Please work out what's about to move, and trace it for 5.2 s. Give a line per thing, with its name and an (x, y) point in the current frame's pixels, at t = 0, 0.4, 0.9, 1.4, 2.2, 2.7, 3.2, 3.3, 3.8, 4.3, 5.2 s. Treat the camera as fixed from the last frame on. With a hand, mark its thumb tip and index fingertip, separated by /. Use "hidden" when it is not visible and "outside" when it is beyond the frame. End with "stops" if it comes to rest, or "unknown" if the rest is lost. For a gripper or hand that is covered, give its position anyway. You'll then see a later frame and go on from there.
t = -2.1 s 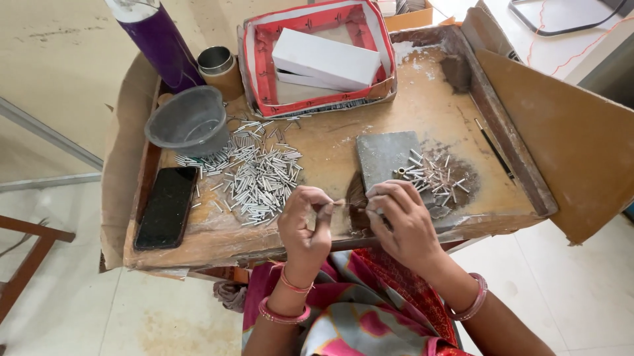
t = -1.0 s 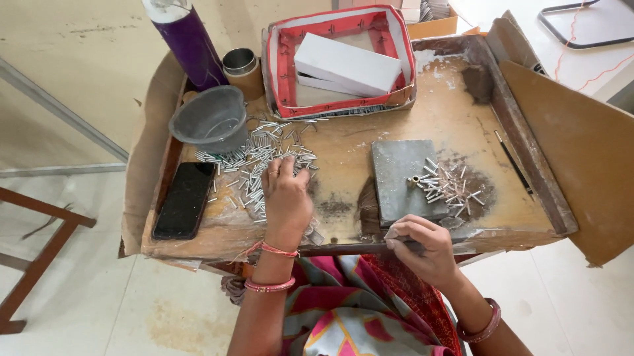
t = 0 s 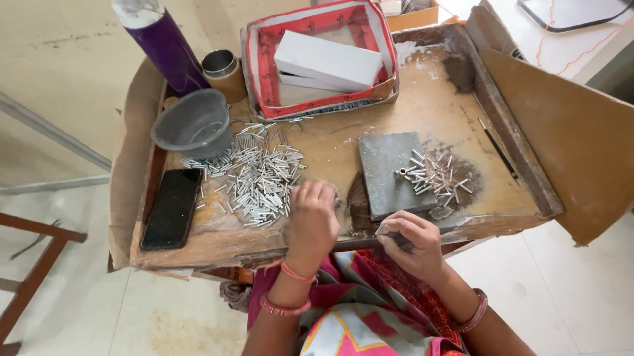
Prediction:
small silver ferrule: hidden hidden hidden (401, 234) (403, 235) (409, 240) (411, 236) (413, 239) hidden hidden hidden
tuft of brown bristles: (378, 234) (391, 218) (400, 226) (408, 235) (408, 237) hidden hidden hidden hidden hidden hidden
left hand: (323, 204)/(332, 197) (385, 219)/(388, 210) (388, 234)/(395, 227) (397, 239)/(388, 234) (399, 239)/(391, 237) (403, 239)/(398, 242) (408, 239)/(402, 239) (407, 240)/(401, 243) (390, 223)/(382, 223) (358, 191)/(364, 172) (359, 208)/(357, 201)
right hand: (381, 235)/(384, 228) (406, 217)/(398, 216) (403, 237)/(394, 229) (418, 238)/(416, 232) (407, 241)/(408, 224) (422, 241)/(422, 233) (423, 237)/(424, 234) (425, 238)/(426, 231) (396, 221)/(399, 215) (398, 197)/(399, 194) (367, 209)/(368, 198)

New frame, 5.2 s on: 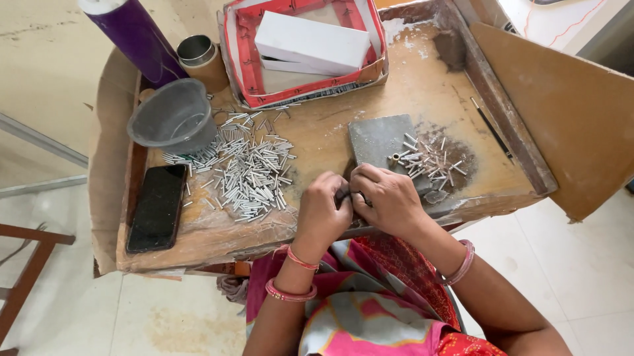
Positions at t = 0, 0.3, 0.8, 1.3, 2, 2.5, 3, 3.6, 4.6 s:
tuft of brown bristles: hidden (355, 190) (374, 215) hidden hidden hidden hidden (390, 221) (396, 224)
left hand: (346, 196)/(344, 190) (348, 197)/(347, 185) (364, 214)/(362, 212) (370, 217)/(368, 219) (320, 193)/(320, 170) (358, 205)/(361, 197) (372, 245)/(375, 227) (383, 227)/(374, 224) (383, 227)/(376, 224)
right hand: (355, 197)/(355, 186) (366, 191)/(365, 184) (381, 238)/(377, 236) (381, 225)/(385, 217) (390, 213)/(388, 209) unknown

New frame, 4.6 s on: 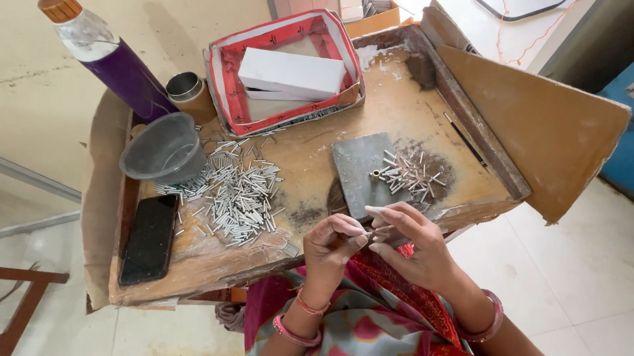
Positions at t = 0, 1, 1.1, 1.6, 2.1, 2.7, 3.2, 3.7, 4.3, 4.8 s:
small silver ferrule: (368, 234) (361, 231) (354, 228) (354, 229) (359, 232) hidden hidden hidden hidden hidden
tuft of brown bristles: (376, 235) (368, 231) (365, 226) (363, 228) hidden hidden hidden hidden hidden hidden
left hand: (365, 239)/(358, 236) (360, 234)/(353, 233) (354, 230)/(348, 231) (351, 229)/(347, 234) (356, 231)/(351, 237) (353, 228)/(349, 235) (335, 199)/(331, 188) (319, 175)/(331, 169) (323, 198)/(322, 193) (330, 208)/(328, 202)
right hand: (376, 243)/(368, 215) (372, 237)/(376, 232) (374, 239)/(381, 230) (369, 235)/(372, 224) (368, 232)/(367, 228) (359, 237)/(359, 226) (393, 189)/(398, 179) (341, 226)/(338, 216) (338, 204)/(340, 200) (340, 201)/(341, 193)

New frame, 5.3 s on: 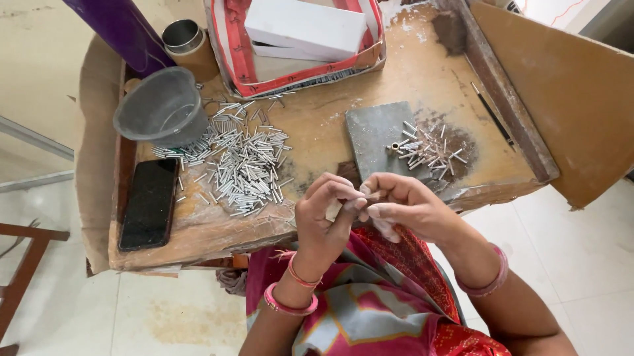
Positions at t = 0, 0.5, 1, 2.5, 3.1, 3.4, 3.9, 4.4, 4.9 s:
small brass tube: (393, 148) (393, 148) (377, 169) (378, 172) stops
tuft of brown bristles: (371, 197) (398, 194) (401, 176) (383, 166) (381, 197) (377, 209) (371, 228) (380, 226) (389, 225)
left hand: (363, 201)/(360, 198) (392, 189)/(389, 187) (388, 172)/(380, 164) (380, 182)/(375, 167) (372, 200)/(367, 204) (369, 218)/(367, 220) (281, 184)/(282, 176) (376, 205)/(378, 198) (382, 227)/(386, 218)
right hand: (373, 206)/(367, 198) (401, 195)/(402, 188) (408, 176)/(406, 173) (389, 163)/(391, 158) (401, 201)/(401, 187) (382, 224)/(385, 212) (377, 229)/(379, 219) (398, 200)/(390, 202) (398, 228)/(386, 216)

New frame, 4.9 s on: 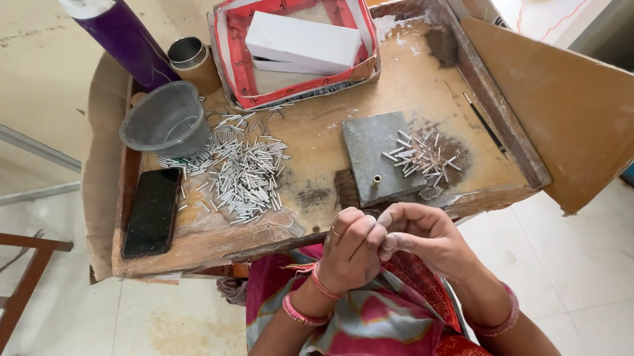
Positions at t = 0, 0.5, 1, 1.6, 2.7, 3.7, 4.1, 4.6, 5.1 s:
left hand: (380, 235)/(383, 225) (387, 236)/(378, 233) (388, 235)/(377, 232) (389, 231)/(382, 230) (393, 236)/(386, 237) (392, 231)/(382, 233) (379, 217)/(372, 219) (356, 208)/(347, 174) (330, 171)/(345, 165)
right hand: (396, 235)/(384, 224) (412, 232)/(410, 229) (403, 233)/(402, 227) (407, 231)/(402, 222) (405, 237)/(407, 229) (402, 231)/(403, 225) (384, 212)/(389, 211) (379, 190)/(373, 177) (355, 225)/(352, 213)

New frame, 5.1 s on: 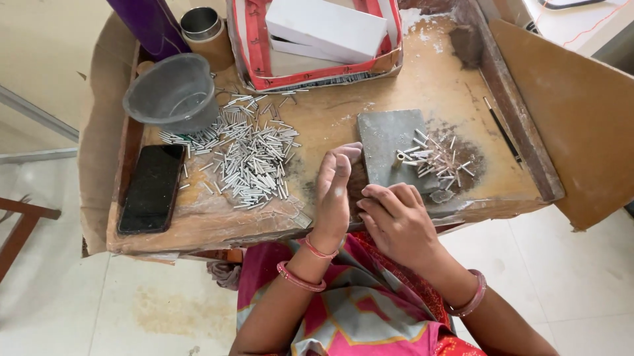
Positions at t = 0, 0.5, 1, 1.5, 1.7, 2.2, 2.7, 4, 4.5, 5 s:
tuft of brown bristles: hidden hidden hidden hidden (382, 216) (384, 225) (341, 206) (364, 213) hidden hidden
left hand: (345, 158)/(359, 153) (352, 207)/(351, 191) (357, 202)/(354, 191) (354, 199)/(361, 187) (363, 221)/(383, 206) (372, 222)/(376, 218) (330, 209)/(330, 205) (308, 184)/(314, 176) (375, 215)/(382, 206) (373, 233)/(382, 224)
right hand: (364, 216)/(363, 204) (360, 200)/(361, 193) (380, 213)/(383, 204) (377, 225)/(377, 216) (383, 225)/(386, 215) (388, 227)/(395, 218) (371, 204)/(372, 196) (373, 213)/(375, 207) (392, 206)/(384, 205) (392, 232)/(381, 224)

